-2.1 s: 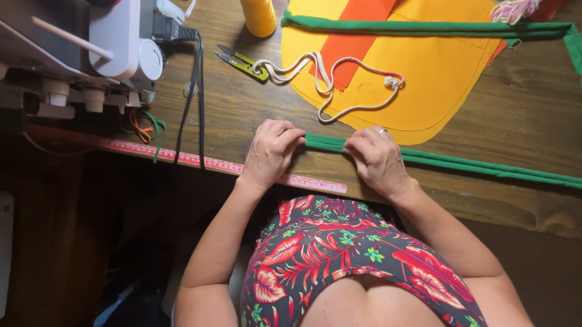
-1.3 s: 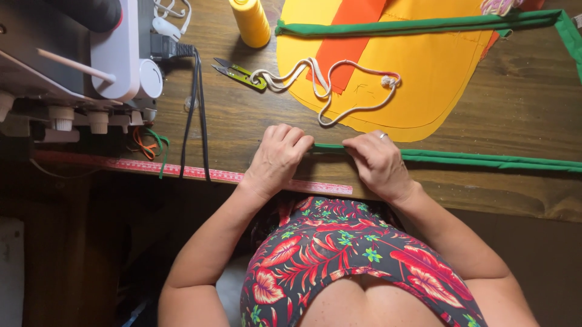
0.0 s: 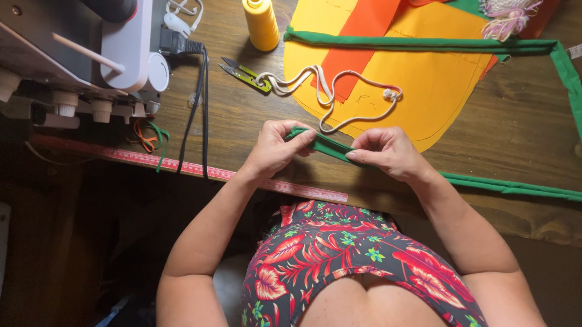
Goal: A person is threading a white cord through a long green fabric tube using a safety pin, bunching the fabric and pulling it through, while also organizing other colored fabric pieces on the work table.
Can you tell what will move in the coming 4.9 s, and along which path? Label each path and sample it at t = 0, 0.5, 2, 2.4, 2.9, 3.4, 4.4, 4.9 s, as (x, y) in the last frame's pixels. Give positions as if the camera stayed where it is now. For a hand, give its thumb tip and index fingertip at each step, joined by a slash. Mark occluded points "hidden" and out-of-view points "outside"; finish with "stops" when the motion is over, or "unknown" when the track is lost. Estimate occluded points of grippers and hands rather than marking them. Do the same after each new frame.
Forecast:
long green fabric tube: (473, 182) (478, 182) (458, 190) (442, 190) (447, 182) (440, 201) (444, 204) (449, 201)
left hand: (315, 133)/(317, 133) (315, 136)/(316, 128) (310, 126)/(310, 118) (304, 120)/(303, 113) (298, 111)/(292, 99) (281, 113)/(264, 110) (475, 132)/(477, 127) (481, 126)/(483, 128)
right hand: (350, 157)/(350, 152) (349, 157)/(348, 148) (319, 139)/(318, 136) (317, 140)/(316, 138) (327, 141)/(329, 137) (329, 163)/(328, 160) (428, 216)/(425, 222) (434, 219)/(429, 225)

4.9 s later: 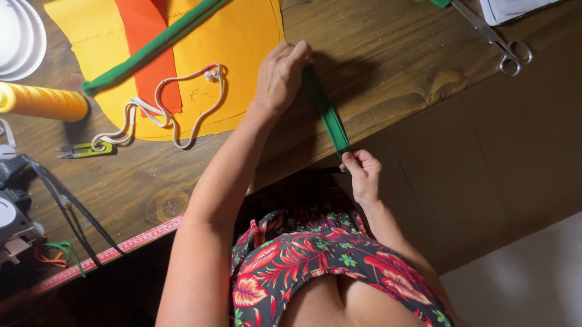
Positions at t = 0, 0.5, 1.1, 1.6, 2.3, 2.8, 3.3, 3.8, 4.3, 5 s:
long green fabric tube: (336, 134) (339, 129) (348, 156) (350, 157) (353, 194) (218, 206) (211, 178) (294, 129) (274, 106) (280, 113)
left hand: (304, 55)/(304, 57) (325, 52)/(325, 45) (362, 131)/(340, 77) (357, 143)/(346, 81) (321, 195)/(301, 186) (172, 188)/(162, 185) (170, 190)/(157, 182) (199, 167)/(201, 172) (187, 169)/(175, 177) (231, 152)/(232, 149)
right hand: (345, 154)/(347, 160) (345, 149)/(347, 159) (354, 168)/(352, 171) (348, 174)/(354, 168) (400, 204)/(403, 204) (318, 201)/(311, 178) (249, 180)/(242, 172) (399, 87)/(388, 89) (334, 75)/(319, 74) (270, 125)/(267, 125)

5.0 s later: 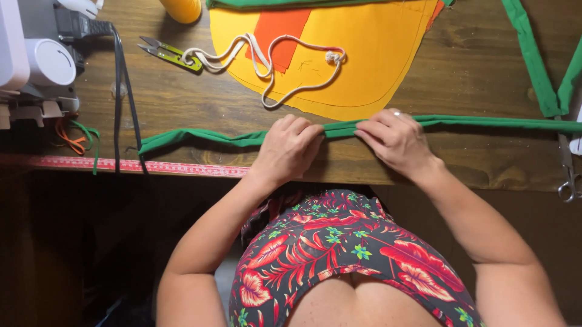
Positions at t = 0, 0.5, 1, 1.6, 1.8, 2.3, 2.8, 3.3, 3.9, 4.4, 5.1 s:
long green fabric tube: (382, 125) (382, 125) (381, 133) (375, 148) (377, 146) (380, 144) (384, 148) (382, 151) (385, 147) stops
left hand: (314, 135)/(318, 132) (326, 133)/(319, 134) (336, 140)/(327, 137) (342, 148)/(337, 145) (339, 154)/(330, 149) (299, 146)/(291, 140) (302, 152)/(294, 143) (311, 152)/(302, 151) (313, 148)/(305, 147) (321, 154)/(313, 149) (319, 154)/(313, 154)
right hand: (362, 130)/(359, 128) (353, 126)/(354, 125) (354, 132)/(356, 132) (347, 150)/(350, 146) (351, 149)/(353, 146) (355, 147)/(356, 144) (335, 148)/(337, 144) (330, 149)/(332, 148) (330, 147)/(335, 148) (330, 148)/(332, 147) (329, 156)/(332, 153)

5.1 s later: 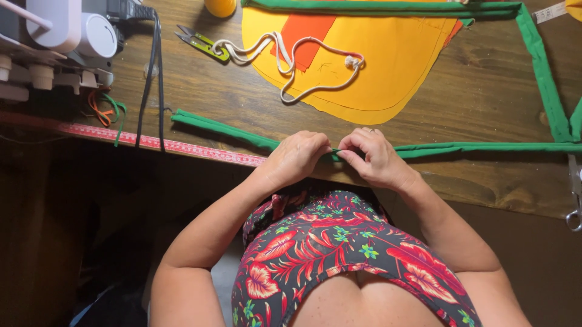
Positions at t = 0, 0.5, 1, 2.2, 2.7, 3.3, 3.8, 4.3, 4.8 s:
long green fabric tube: (398, 152) (404, 159) (420, 156) (374, 157) (370, 157) (383, 154) (437, 153) (415, 116) (507, 96)
long green fabric tube: (486, 11) (486, 11) (486, 11) (486, 11) (486, 11) (486, 11) (486, 11) (486, 11) (525, 43)
left hand: (329, 150)/(323, 151) (315, 164)/(310, 153) (300, 148)/(286, 146) (289, 134)/(283, 132) (288, 128)/(283, 125) (266, 129)/(254, 128) (265, 124)/(251, 124) (253, 102)/(228, 100) (507, 130)/(560, 91)
right hand: (339, 153)/(342, 151) (343, 151)/(344, 150) (358, 144)/(360, 145) (303, 135)/(307, 135) (304, 129)/(305, 129) (311, 142)/(311, 142) (357, 148)/(364, 150) (487, 134)/(496, 134) (580, 115)/(556, 122)

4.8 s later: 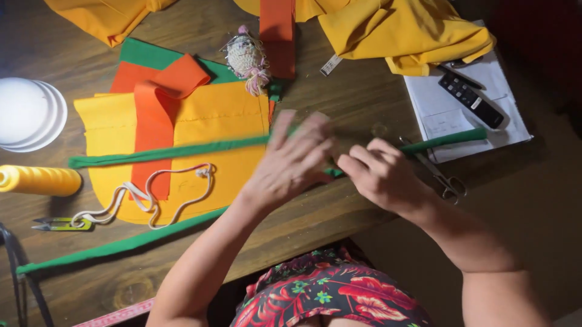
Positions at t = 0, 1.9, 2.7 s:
long green fabric tube: (259, 198) (268, 206) (272, 209)
long green fabric tube: (271, 139) (269, 196) (267, 203)
orange fabric strip: (154, 116) (154, 116) (159, 152)
left hand: (330, 179)/(335, 144) (88, 254)/(81, 249) (169, 199)/(170, 187)
right hand: (355, 155)/(347, 165) (453, 125)/(444, 113) (165, 130)/(163, 106)

